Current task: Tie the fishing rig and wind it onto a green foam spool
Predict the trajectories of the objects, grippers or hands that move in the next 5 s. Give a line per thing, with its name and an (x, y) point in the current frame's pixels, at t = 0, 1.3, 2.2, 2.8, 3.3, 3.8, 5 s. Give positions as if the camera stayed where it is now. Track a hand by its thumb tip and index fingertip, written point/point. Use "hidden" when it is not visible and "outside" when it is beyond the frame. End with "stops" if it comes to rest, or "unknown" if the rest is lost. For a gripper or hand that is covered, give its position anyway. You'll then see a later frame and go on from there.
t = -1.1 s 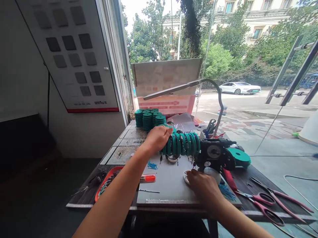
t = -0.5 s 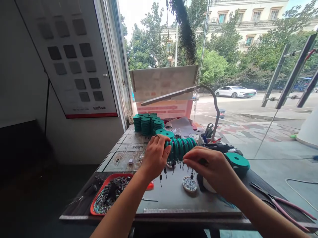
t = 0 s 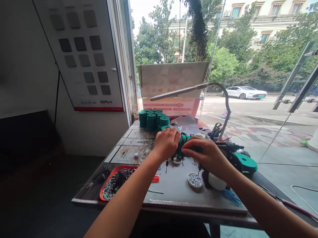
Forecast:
left hand: (180, 133)/(180, 137) (179, 130)/(180, 138) (180, 129)/(180, 137) (179, 129)/(180, 137) (179, 130)/(180, 136) (183, 132)/(187, 135) (189, 130)/(184, 136)
right hand: (182, 148)/(182, 150) (177, 141)/(178, 142) (180, 142)/(182, 144) (180, 144)/(183, 145) (189, 147)/(190, 148) (186, 177)/(194, 172) (196, 147)/(197, 147)

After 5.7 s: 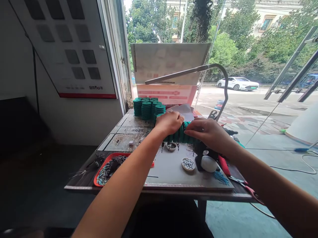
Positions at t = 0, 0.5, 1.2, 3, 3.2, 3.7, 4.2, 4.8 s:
left hand: (183, 116)/(180, 121) (184, 115)/(181, 122) (184, 115)/(181, 121) (183, 114)/(179, 122) (183, 114)/(179, 122) (190, 114)/(180, 123) (197, 114)/(180, 125) (196, 115)/(180, 125)
right hand: (185, 132)/(187, 133) (187, 131)/(189, 133) (187, 133)/(189, 134) (180, 163)/(188, 159) (186, 162)/(188, 162) (197, 131)/(198, 137) (192, 128)/(193, 129) (193, 128)/(193, 131)

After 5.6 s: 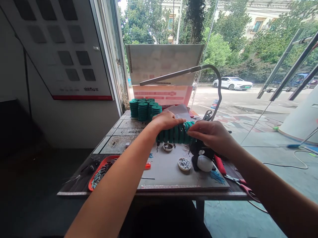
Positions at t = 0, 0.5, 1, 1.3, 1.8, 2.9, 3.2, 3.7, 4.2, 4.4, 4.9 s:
left hand: (189, 117)/(173, 126) (191, 117)/(175, 126) (189, 117)/(175, 121) (189, 117)/(176, 120) (188, 117)/(177, 123) (184, 118)/(180, 123) (186, 118)/(182, 122) (196, 118)/(180, 126) (196, 118)/(180, 125) (196, 117)/(180, 125) (196, 114)/(183, 124)

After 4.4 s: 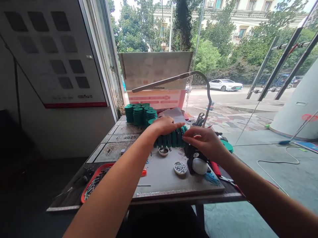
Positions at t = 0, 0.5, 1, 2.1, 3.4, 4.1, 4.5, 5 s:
left hand: (187, 123)/(174, 130) (187, 119)/(177, 129) (186, 120)/(178, 128) (173, 122)/(174, 126) (171, 124)/(171, 128) (172, 124)/(168, 127) stops
right hand: (183, 137)/(183, 140) (185, 134)/(187, 136) (186, 135)/(187, 137) (173, 169)/(179, 163) (168, 138)/(172, 139) (168, 138)/(172, 137) (169, 140)/(174, 137) (170, 137)/(171, 136)

